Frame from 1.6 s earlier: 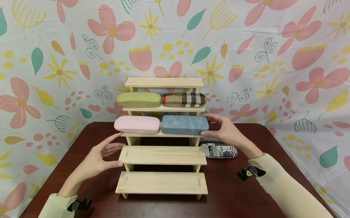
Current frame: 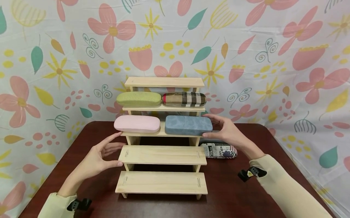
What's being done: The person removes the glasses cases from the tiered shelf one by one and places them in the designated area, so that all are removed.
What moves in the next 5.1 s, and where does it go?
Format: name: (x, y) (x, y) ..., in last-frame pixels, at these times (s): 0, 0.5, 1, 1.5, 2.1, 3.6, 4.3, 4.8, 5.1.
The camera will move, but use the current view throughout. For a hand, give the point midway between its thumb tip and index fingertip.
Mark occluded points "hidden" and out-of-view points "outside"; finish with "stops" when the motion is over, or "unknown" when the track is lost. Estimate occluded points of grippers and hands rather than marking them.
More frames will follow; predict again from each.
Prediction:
blue glasses case: (189, 125) (189, 125) (191, 125) (193, 126) (201, 128) (239, 145) (236, 161) (230, 166) (229, 166)
right hand: (208, 125) (208, 125) (210, 125) (212, 126) (219, 128) (258, 145) (255, 160) (248, 166) (247, 165)

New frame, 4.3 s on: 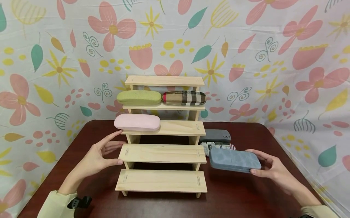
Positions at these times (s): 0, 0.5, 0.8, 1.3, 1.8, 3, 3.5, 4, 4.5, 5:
blue glasses case: (235, 160) (230, 165) (228, 165) (225, 165) (224, 165) (226, 165) (224, 164) (226, 165) (225, 164) (219, 167)
right hand: (254, 159) (248, 165) (246, 164) (242, 164) stops

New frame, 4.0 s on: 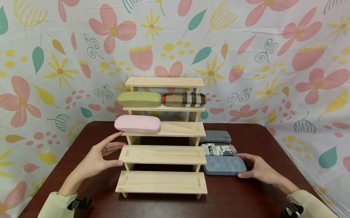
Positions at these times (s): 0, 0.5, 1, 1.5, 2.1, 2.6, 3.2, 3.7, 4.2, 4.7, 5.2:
blue glasses case: (225, 165) (225, 165) (217, 168) stops
right hand: (241, 164) (241, 164) (242, 164) (243, 160) (227, 152) (207, 155) (180, 143) (164, 125) (156, 123) (157, 125) (160, 125)

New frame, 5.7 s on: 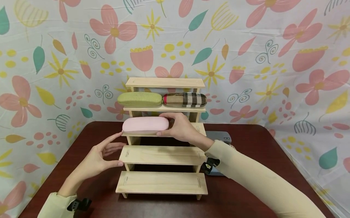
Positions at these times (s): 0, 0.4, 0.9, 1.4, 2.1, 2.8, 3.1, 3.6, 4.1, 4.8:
pink glasses case: (145, 125) (152, 126) (158, 128) (167, 131) (183, 142) (202, 151) (212, 157) (228, 167) (235, 172) (235, 181)
right hand: (164, 125) (169, 125) (177, 128) (186, 132) (203, 142) (223, 152) (234, 158) (249, 168) (256, 174) (256, 180)

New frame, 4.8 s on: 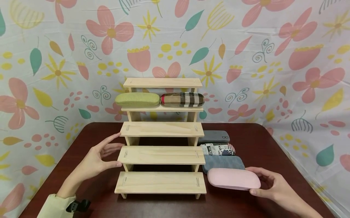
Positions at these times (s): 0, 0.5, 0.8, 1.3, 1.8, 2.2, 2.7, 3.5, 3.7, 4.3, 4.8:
right hand: (253, 179) (249, 182) (248, 181) (248, 181) (248, 181) (248, 182) (249, 182) (249, 181) (249, 181) (254, 176) (244, 155)

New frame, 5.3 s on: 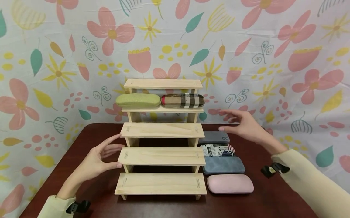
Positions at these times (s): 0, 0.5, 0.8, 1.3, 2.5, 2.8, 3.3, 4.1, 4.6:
plaid glasses case: (183, 101) (183, 101) (183, 101) (186, 101) (195, 103) (205, 104) (222, 110) (243, 125) (254, 133)
right hand: (224, 120) (207, 102) (203, 100) (206, 100) (213, 103) (224, 105) (242, 111) (262, 126) (272, 134)

